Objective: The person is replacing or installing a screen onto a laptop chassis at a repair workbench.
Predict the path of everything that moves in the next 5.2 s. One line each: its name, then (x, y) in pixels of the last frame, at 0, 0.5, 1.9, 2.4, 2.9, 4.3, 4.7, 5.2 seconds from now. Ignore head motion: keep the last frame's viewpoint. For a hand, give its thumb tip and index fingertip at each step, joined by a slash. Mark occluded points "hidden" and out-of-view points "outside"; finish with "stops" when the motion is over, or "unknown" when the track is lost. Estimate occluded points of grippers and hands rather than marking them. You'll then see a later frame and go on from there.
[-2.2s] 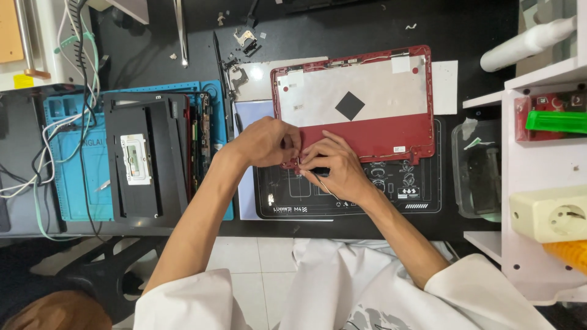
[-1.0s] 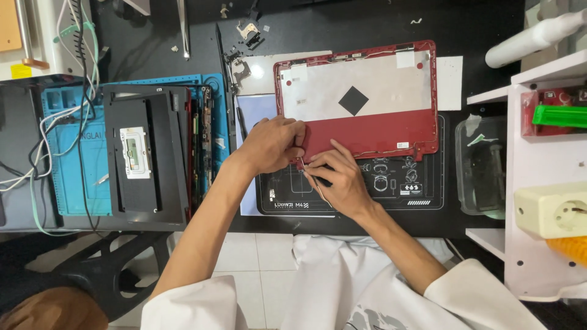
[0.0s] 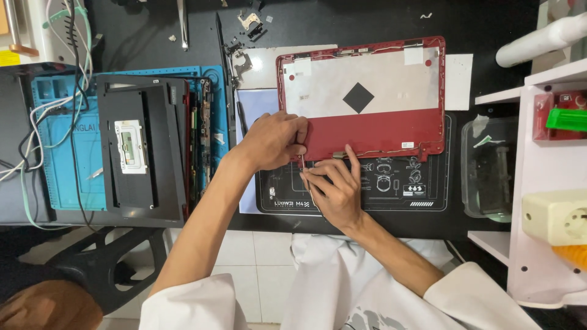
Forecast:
thin white display cable: (310, 191) (317, 193) (318, 164) (330, 170) (306, 162) stops
black screen bezel frame: (142, 148) (142, 148) (142, 148) (142, 148) (142, 148) (130, 155) (130, 156) (127, 159)
left hand: (301, 151)/(296, 140) (301, 154)/(295, 141) (299, 157)/(298, 144) (301, 153)/(297, 137) (295, 143)/(295, 126) (135, 205)/(105, 217) (143, 209)/(114, 220) (141, 212)/(111, 226)
right hand: (304, 177)/(305, 174) (309, 176)/(310, 173) (342, 170)/(341, 166) (368, 163)/(369, 152) (373, 155)/(367, 145) (153, 105)/(141, 87) (154, 104)/(137, 84) (147, 106)/(144, 86)

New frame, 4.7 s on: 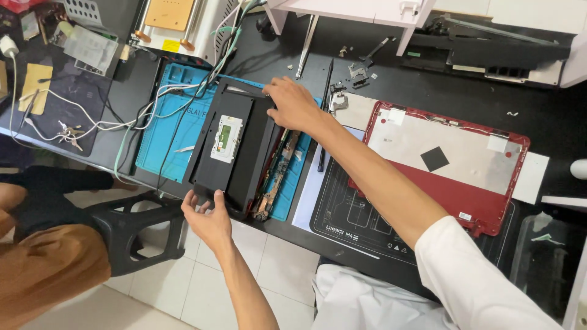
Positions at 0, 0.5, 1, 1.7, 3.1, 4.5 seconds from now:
black screen panel: (249, 152) (246, 153) (253, 155) (279, 155) (438, 160) (448, 166)
black screen bezel frame: (233, 145) (228, 146) (225, 152) (246, 140) stops
flat black laptop battery: (214, 173) (209, 173) (207, 176) (223, 151) (225, 164) (225, 164)
silver touchpad module: (227, 138) (221, 138) (201, 136) (205, 134) (218, 130) (218, 130)
left hand: (220, 191)/(192, 190) (217, 193)/(188, 194) (217, 188)/(190, 185) (234, 162)/(210, 148) (397, 127)/(390, 108) (415, 133)/(402, 112)
right hand: (271, 113)/(266, 94) (262, 112)/(266, 96) (273, 110)/(277, 100) (323, 113)/(320, 105) (513, 186)/(515, 176) (527, 190)/(533, 183)

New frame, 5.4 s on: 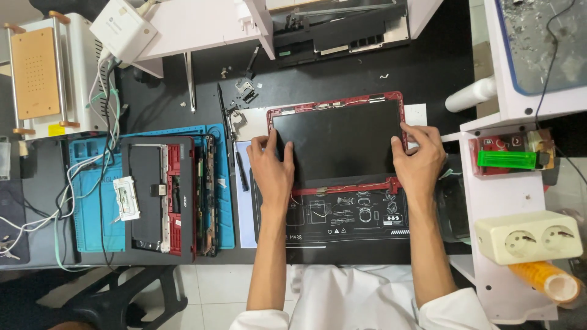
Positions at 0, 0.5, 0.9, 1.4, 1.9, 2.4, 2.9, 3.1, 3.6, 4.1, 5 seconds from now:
black precision screwdriver: (238, 159) (238, 159) (238, 159) (238, 159) (238, 159) (238, 159) (238, 159) (238, 159) (242, 162) (233, 156) (219, 159)
left hand: (290, 144)/(274, 130) (272, 145)/(268, 130) (269, 146)/(266, 132) (271, 147)/(269, 136) (274, 147)/(272, 137) (278, 155)/(270, 141) (272, 170)/(266, 157) (255, 173)/(252, 178) (248, 176)/(236, 173) (232, 176)/(228, 177) (222, 181)/(216, 178)
right hand: (395, 138)/(402, 124) (396, 138)/(402, 125) (394, 138)/(399, 124) (394, 138)/(396, 124) (396, 141)/(395, 125) (382, 144)/(382, 128) (379, 144)/(377, 130) (372, 143)/(365, 129) (349, 145)/(350, 133) (350, 143)/(348, 137) (252, 168)/(245, 140)

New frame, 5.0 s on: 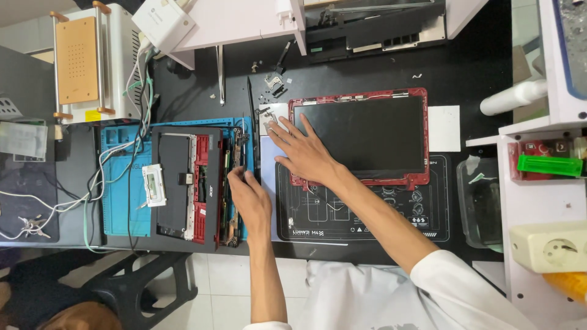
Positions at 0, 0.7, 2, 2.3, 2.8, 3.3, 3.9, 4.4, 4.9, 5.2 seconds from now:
black precision screwdriver: (244, 151) (322, 152) (345, 152) (346, 149) (350, 142) (393, 121) (391, 122) (367, 130) (356, 138) (357, 137)
small magnet with screws: hidden (340, 145) (368, 154) (369, 150) (373, 142) (415, 127) (411, 128) (394, 132) (382, 141) (385, 141)
left hand: (248, 171)/(242, 169) (307, 165)/(310, 158) (327, 157)/(330, 150) (325, 155)/(330, 146) (330, 148)/(331, 140) (312, 150)/(300, 129) (308, 142)/(297, 122) (320, 129)/(318, 103) (336, 141)/(336, 135) (338, 140)/(336, 134)
right hand: (276, 161)/(271, 133) (346, 155)/(344, 148) (376, 160)/(376, 150) (379, 155)/(379, 145) (376, 150)/(374, 135) (416, 133)/(419, 119) (414, 134)/(415, 121) (397, 139)/(398, 125) (392, 146)/(393, 133) (392, 147)/(395, 136)

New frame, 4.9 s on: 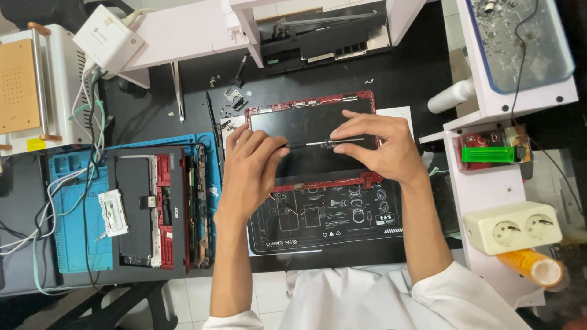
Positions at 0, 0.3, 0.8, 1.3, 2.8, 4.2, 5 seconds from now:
red laptop lid: (314, 144) (314, 144) (314, 144) (314, 144) (313, 141) (303, 137) (306, 135)
black screen panel: (314, 143) (314, 143) (314, 143) (314, 143) (313, 140) (304, 136) (306, 134)
black precision screwdriver: (307, 144) (308, 143) (308, 141) (291, 138) (306, 116) (317, 134) (347, 132)
small magnet with screws: (328, 145) (330, 144) (331, 140) (315, 136) (329, 113) (332, 138) (359, 139)
left hand: (284, 149)/(284, 143) (285, 148)/(284, 142) (287, 145)/(284, 141) (271, 145)/(269, 138) (288, 124)/(280, 122) (299, 131)/(297, 128) (329, 129)/(335, 128)
right hand: (339, 149)/(337, 136) (338, 149)/(338, 139) (343, 143)/(342, 136) (351, 127)/(350, 120) (378, 135)/(378, 118) (360, 164)/(357, 134) (357, 166)/(359, 135)

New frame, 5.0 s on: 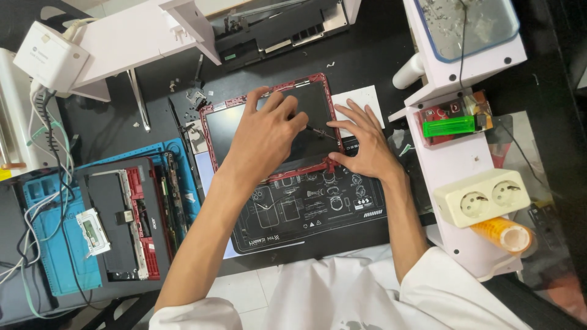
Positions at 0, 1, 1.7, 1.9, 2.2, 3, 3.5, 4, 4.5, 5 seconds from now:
black precision screwdriver: (307, 127) hidden hidden hidden hidden hidden hidden hidden (277, 117) (201, 162)
left hand: (288, 128)/(295, 125) (343, 134)/(347, 117) (342, 133)/(342, 123) (341, 135)/(348, 120) (339, 135)/(342, 125) (349, 136)/(355, 127) (340, 139)/(343, 130) (350, 143)/(351, 141) (259, 118)/(251, 121) (198, 172)/(210, 172)
right hand: (330, 159)/(328, 126) (338, 147)/(338, 115) (334, 146)/(339, 118) (332, 143)/(336, 117) (335, 149)/(339, 117) (335, 151)/(348, 115) (338, 146)/(345, 120) (343, 146)/(347, 124) (345, 144)/(331, 128) (338, 144)/(334, 118)

